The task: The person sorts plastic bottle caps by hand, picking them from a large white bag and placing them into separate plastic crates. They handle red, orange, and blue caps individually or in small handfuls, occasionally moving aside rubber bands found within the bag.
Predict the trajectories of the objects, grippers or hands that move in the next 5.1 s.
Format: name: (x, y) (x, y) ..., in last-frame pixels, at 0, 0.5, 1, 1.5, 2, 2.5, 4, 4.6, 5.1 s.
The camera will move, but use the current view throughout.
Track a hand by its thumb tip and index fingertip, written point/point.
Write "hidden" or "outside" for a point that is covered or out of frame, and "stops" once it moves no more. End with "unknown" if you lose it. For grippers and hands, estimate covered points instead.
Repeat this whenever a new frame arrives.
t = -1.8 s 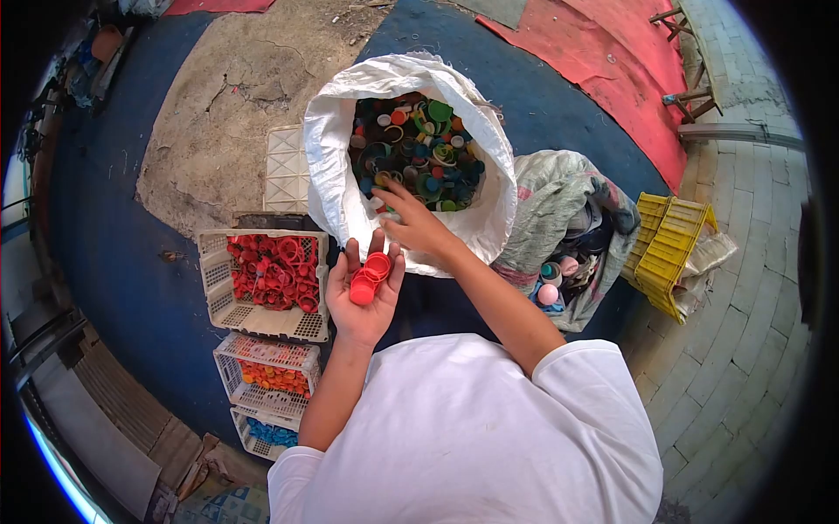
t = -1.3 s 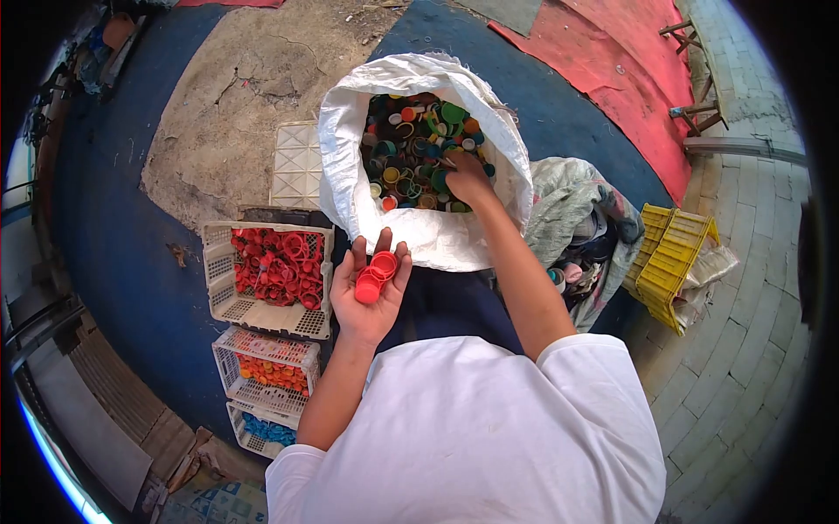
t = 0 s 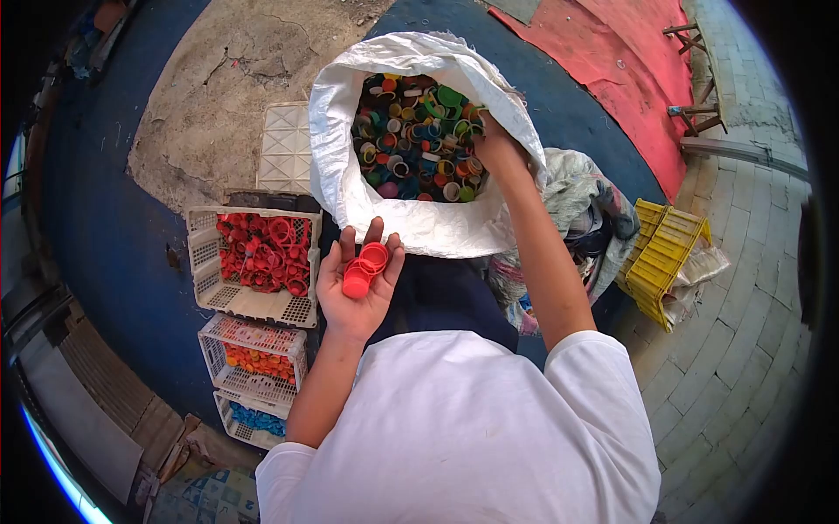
handful of red bottle caps: (363, 270) (362, 272) (360, 278) (347, 281) (340, 281) (375, 232) (281, 339) (304, 465) (334, 485)
left hand: (331, 245)/(343, 230) (329, 248)/(343, 232) (329, 255)/(343, 239) (316, 258)/(327, 242) (311, 258)/(322, 242) (347, 202)/(367, 178) (244, 349)/(241, 322) (290, 475)/(280, 466) (326, 492)/(316, 488)
right hand: (480, 129)/(485, 109) (455, 149)/(449, 136) (444, 138)/(450, 134) (422, 163)/(426, 147) (425, 145)/(432, 141) (429, 204)/(420, 185) (278, 311)/(257, 275) (290, 462)/(271, 440) (318, 484)/(307, 472)

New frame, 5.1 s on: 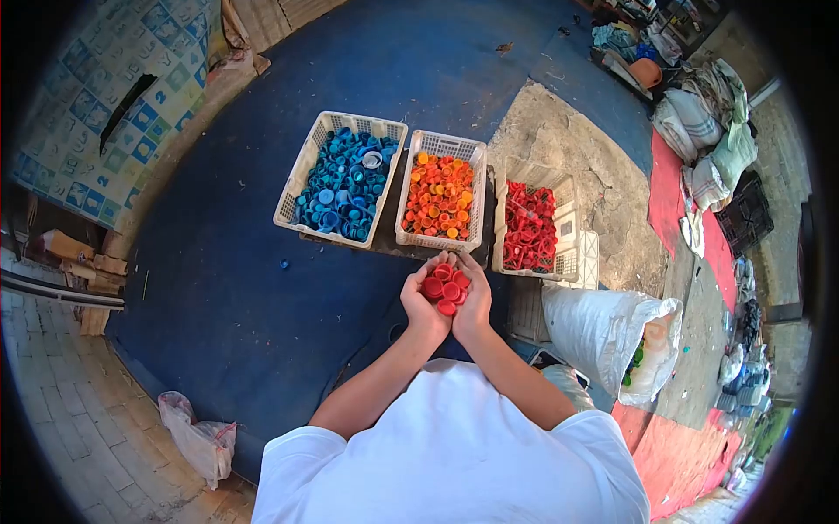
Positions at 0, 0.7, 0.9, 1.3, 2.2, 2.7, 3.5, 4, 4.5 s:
handful of red bottle caps: (446, 288) (518, 199) (554, 187) (559, 181) hidden hidden hidden hidden hidden
left hand: (423, 271)/(437, 258) (507, 176)/(519, 175) (548, 167)/(557, 169) (556, 162)/(563, 167) (555, 172)/(559, 181) (504, 202)/(515, 208) (567, 284)/(575, 292) (647, 324)/(638, 326) (660, 314)/(656, 315)
right hand: (468, 269)/(462, 252) (541, 192)/(532, 184) (571, 186)/(567, 182) (578, 184)/(571, 182) (577, 197)/(566, 193) (557, 254)/(548, 251) (600, 357)/(595, 350) (633, 373)/(645, 371) (643, 367)/(648, 364)

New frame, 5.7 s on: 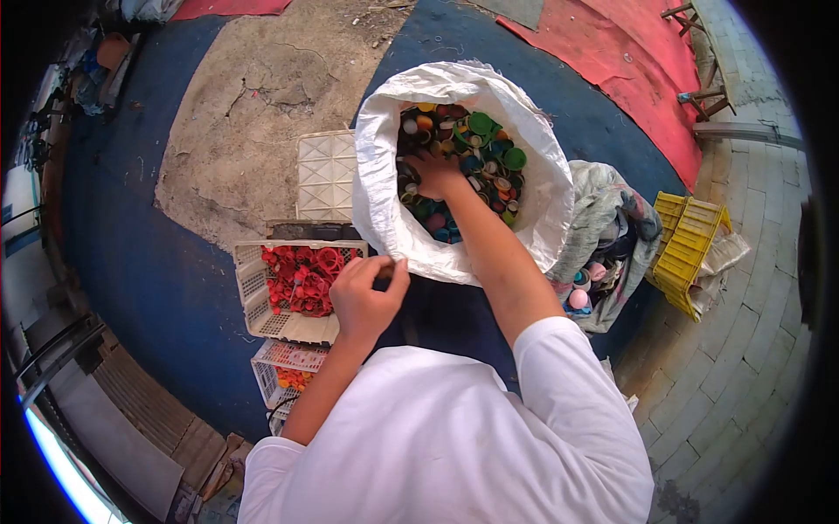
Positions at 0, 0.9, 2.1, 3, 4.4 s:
left hand: (399, 263)/(391, 266) (671, 511)/(672, 502) (420, 187)/(394, 174) (432, 200)/(422, 186) (405, 222)/(427, 215)
right hand: (418, 191)/(407, 159) (440, 200)/(425, 170) (484, 176)/(474, 168) (446, 197)/(440, 190) (469, 181)/(463, 171)

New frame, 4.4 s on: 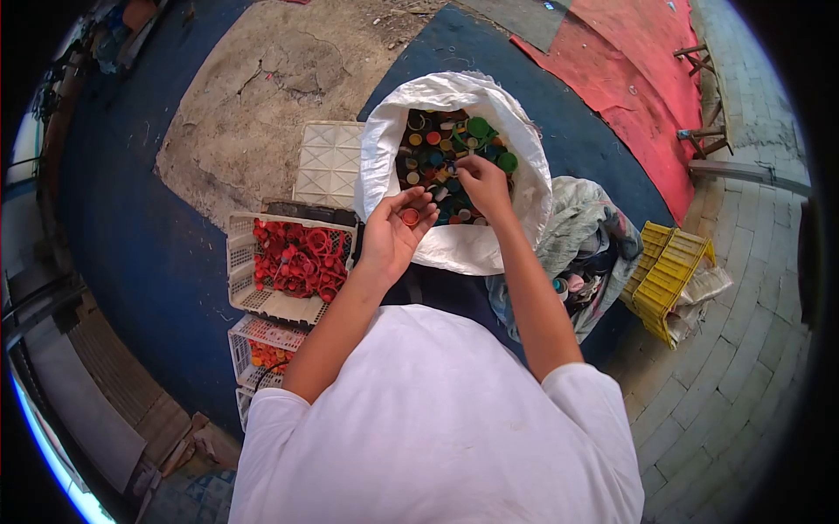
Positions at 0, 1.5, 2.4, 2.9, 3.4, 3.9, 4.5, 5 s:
handful of orange caps and rings: (409, 216) (400, 226) (408, 225) (406, 233) stops
right hand: (461, 172)/(456, 163) (461, 177)/(461, 174) (477, 204)/(476, 191) (498, 192)/(502, 189) (500, 186)/(505, 180) (495, 182)/(507, 175) stops

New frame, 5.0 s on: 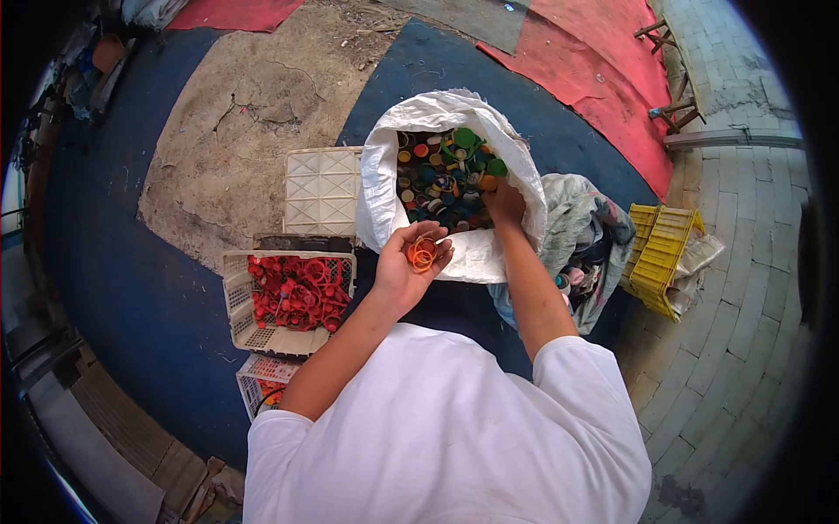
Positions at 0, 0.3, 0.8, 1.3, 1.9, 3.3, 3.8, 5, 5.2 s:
handful of orange caps and rings: (421, 254) (423, 248) (416, 247) (384, 268) (383, 261) (422, 272) (458, 295) (457, 258) (454, 261)
left hand: (412, 227)/(432, 226) (412, 222)/(435, 219) (397, 212)/(423, 202) (357, 240)/(375, 226) (356, 233)/(376, 217) (397, 246)/(423, 231) (435, 271)/(460, 256) (440, 227)/(468, 208) (435, 232)/(458, 209)
right hand: (485, 195)/(495, 183) (481, 198)/(492, 180) (430, 265)/(425, 226) (457, 192)/(461, 186) (454, 191)/(458, 187) (462, 212)/(463, 204) (462, 225)/(476, 204) (467, 285)/(473, 239) (471, 289)/(469, 255)

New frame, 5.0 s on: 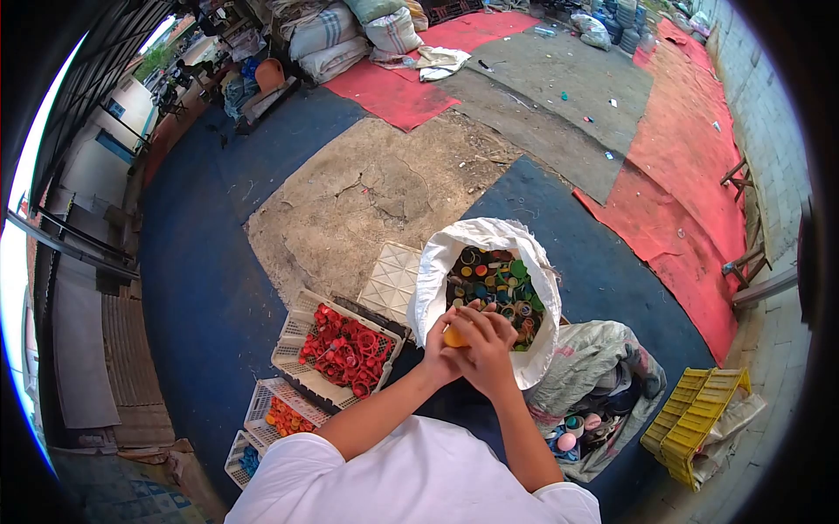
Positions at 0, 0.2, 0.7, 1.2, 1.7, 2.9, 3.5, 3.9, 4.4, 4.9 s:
handful of orange caps and rings: (456, 337) (452, 337) (444, 342) (441, 356) (442, 365) (443, 340) (438, 331) (437, 327) (442, 324) (452, 315)
left hand: (452, 310)/(475, 302) (446, 311)/(466, 299) (438, 319)/(451, 303) (435, 334)/(448, 320) (434, 343)/(451, 327) (433, 318)/(455, 304) (427, 309)/(447, 294) (427, 306)/(447, 291) (433, 302)/(454, 289) (442, 292)/(465, 280)
right hand: (452, 354)/(464, 317) (449, 351)/(454, 323) (508, 334)/(526, 313) (506, 338)/(513, 327) (503, 328)/(511, 318) (517, 325)/(521, 307) (518, 330)/(525, 313) (502, 342)/(509, 337) (501, 337)/(513, 332) (500, 332)/(512, 327)

